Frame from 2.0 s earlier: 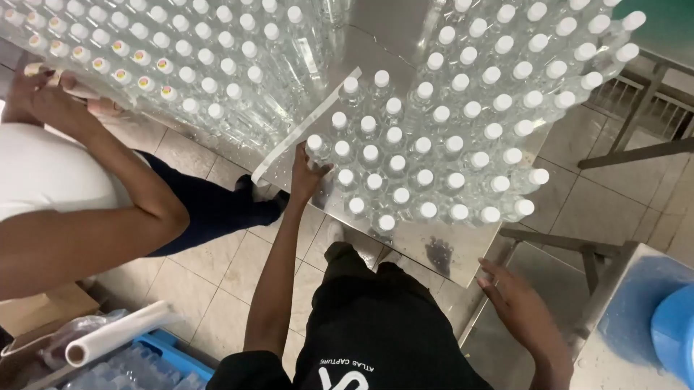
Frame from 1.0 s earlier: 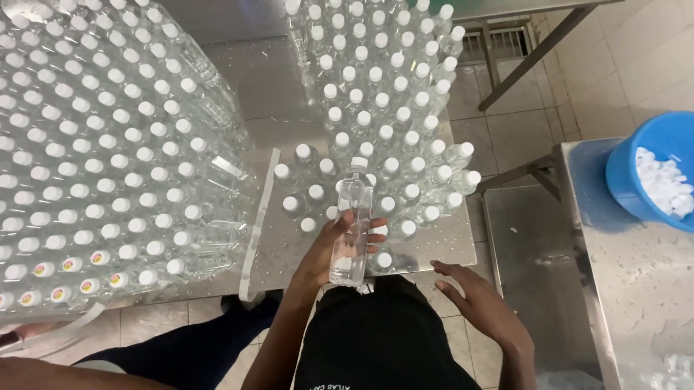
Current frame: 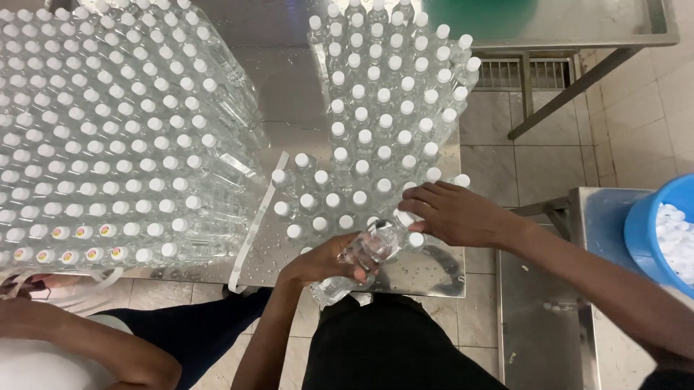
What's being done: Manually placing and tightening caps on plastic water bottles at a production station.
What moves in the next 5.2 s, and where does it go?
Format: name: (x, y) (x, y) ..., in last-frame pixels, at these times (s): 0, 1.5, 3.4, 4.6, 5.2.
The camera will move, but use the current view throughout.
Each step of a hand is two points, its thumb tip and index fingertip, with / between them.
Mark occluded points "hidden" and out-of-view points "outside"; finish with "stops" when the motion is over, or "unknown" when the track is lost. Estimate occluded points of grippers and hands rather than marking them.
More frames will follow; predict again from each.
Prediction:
clear water bottle with white cap: (363, 255) (322, 281) hidden hidden hidden
clear water bottle with white cap: (285, 185) (285, 185) (269, 182) (353, 224) (352, 262)
left hand: (367, 274)/(382, 244) (313, 290)/(346, 295) (268, 195)/(246, 166) (358, 222)/(371, 221) (334, 290)/(356, 256)
right hand: (412, 228)/(401, 207) (366, 265)/(365, 234) (268, 174)/(272, 159) (387, 178)/(378, 161) (401, 244)/(396, 220)

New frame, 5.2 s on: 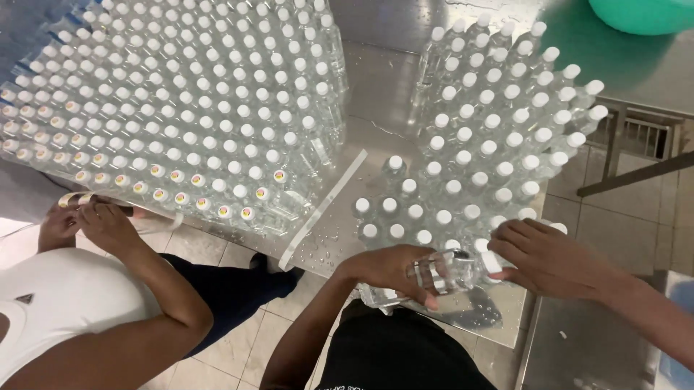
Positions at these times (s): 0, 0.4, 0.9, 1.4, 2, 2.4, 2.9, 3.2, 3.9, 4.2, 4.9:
clear water bottle with white cap: (432, 276) (416, 273) (367, 262) (369, 178) (304, 175) stops
clear water bottle with white cap: (360, 214) (360, 214) (360, 214) (360, 214) (360, 214) (354, 216) (389, 209) (419, 222) (435, 250) (437, 261) (421, 254)
left hand: (432, 302)/(447, 274) (413, 299)/(427, 262) (373, 286)/(378, 257) (362, 179)/(356, 153) (333, 238)/(317, 216) (345, 230)/(341, 204) (394, 240)/(396, 206) (433, 222)/(436, 221) (438, 275)/(439, 259) (434, 292)/(430, 250) (414, 285)/(416, 255)
right hand: (494, 274)/(494, 248) (471, 272)/(467, 234) (399, 216)/(429, 232) (394, 146)/(424, 161) (303, 161)/(304, 153) (357, 208)/(361, 199) (418, 171)/(413, 163) (509, 188)/(496, 183) (490, 235)/(486, 217) (482, 241)/(513, 270) (471, 220)/(487, 244)

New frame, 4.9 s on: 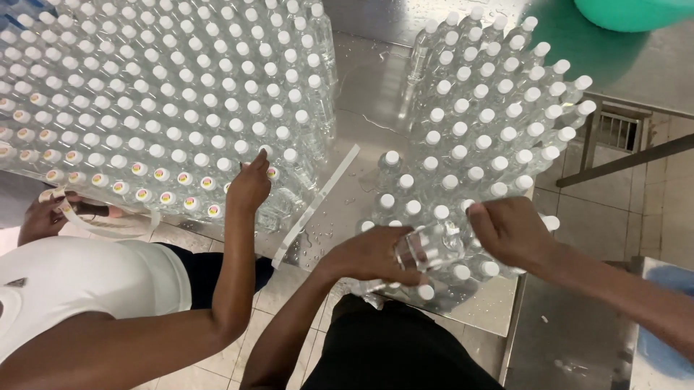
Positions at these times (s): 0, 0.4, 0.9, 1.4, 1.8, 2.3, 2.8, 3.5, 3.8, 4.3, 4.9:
clear water bottle with white cap: (423, 249) (409, 188) (316, 157) stops
clear water bottle with white cap: (367, 230) (367, 230) (367, 230) (360, 235) (324, 222) (400, 231) (423, 236) (409, 266) (416, 271) (351, 316) (320, 247)
left hand: (420, 281)/(419, 250) (397, 196)/(398, 166) (336, 252)/(332, 219) (364, 243)/(367, 212) (321, 227)/(335, 202) (411, 228)/(420, 221) (427, 247)/(441, 232) (413, 284)/(430, 247) (414, 296)/(428, 253) (344, 325)/(374, 324) (326, 260)/(308, 231)
right hand: (475, 215)/(490, 238) (443, 152)/(450, 171) (311, 138)/(317, 130) (401, 178)/(399, 179) (465, 229)/(453, 225) (473, 234)/(462, 230) (482, 220)/(477, 194) (470, 269)/(469, 235) (478, 234)/(471, 252) (376, 312)/(400, 286) (327, 217)/(345, 226)

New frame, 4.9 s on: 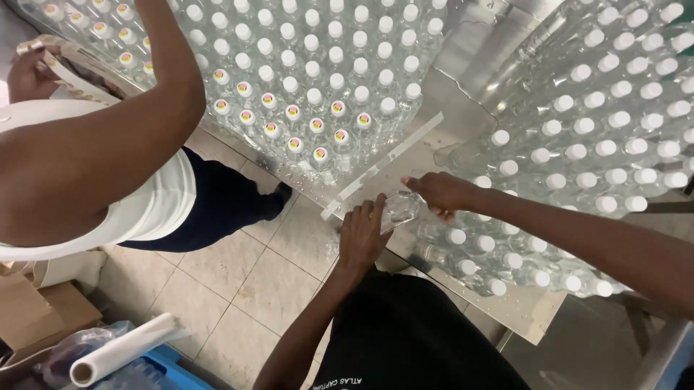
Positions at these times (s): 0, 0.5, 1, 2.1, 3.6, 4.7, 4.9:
clear water bottle with white cap: (388, 212) (341, 191) (342, 177) stops
clear water bottle with white cap: (473, 188) (473, 188) (455, 190) (508, 210) (520, 266) (497, 242) (509, 238)
left hand: (390, 227)/(381, 193) (360, 220)/(335, 199) (433, 200)/(427, 175) (525, 204)/(522, 208) (509, 247)/(520, 276) (512, 261)/(515, 241) (509, 270)/(498, 218)
right hand: (407, 184)/(420, 198) (346, 174)/(347, 156) (466, 185)/(473, 178) (604, 244)/(603, 226) (635, 266)/(608, 245) (565, 235)/(574, 247) (564, 220)/(576, 243)

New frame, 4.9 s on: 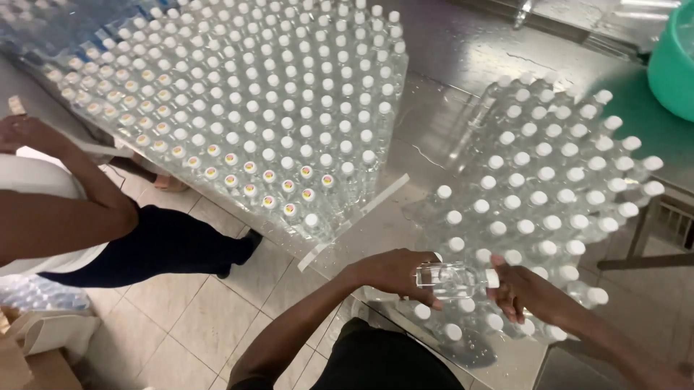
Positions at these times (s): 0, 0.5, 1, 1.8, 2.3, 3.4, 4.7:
clear water bottle with white cap: (445, 278) (437, 289) (421, 310) (386, 258) (350, 239) (331, 217) (331, 217)
clear water bottle with white cap: hidden hidden hidden hidden hidden (375, 235) (433, 291)
left hand: (436, 304)/(439, 262) (428, 317)/(434, 270) (420, 315)/(436, 321) (388, 281)/(375, 247) (362, 256)/(341, 233) (375, 229)/(386, 225) (423, 318)/(446, 285)
right hand: (491, 261)/(507, 283) (481, 269)/(505, 311) (488, 302)/(497, 306) (419, 227)/(437, 252) (345, 220)/(351, 218) (496, 325)/(487, 313) (475, 306)/(480, 285)

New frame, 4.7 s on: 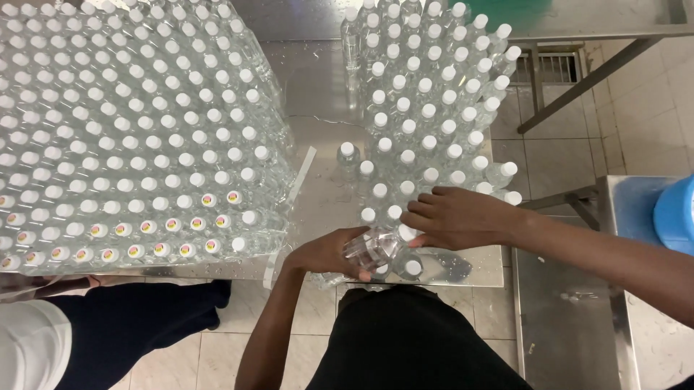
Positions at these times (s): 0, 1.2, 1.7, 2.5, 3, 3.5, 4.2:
clear water bottle with white cap: (367, 251) (369, 272) (350, 305) (297, 221) (276, 205) stops
clear water bottle with white cap: (348, 163) (348, 163) (348, 163) (348, 163) (345, 169) (324, 197) (338, 200)
left hand: (371, 280)/(383, 235) (370, 297)/(378, 262) (342, 309)/(384, 313) (320, 235)/(280, 219) (341, 258)/(321, 237) (342, 222)/(311, 170) (346, 197)/(351, 191)
right hand: (411, 241)/(408, 219) (417, 257)/(412, 231) (383, 288)/(391, 256) (280, 205)/(286, 198) (338, 159)/(346, 141) (330, 191)/(330, 175) (449, 178)/(441, 169)

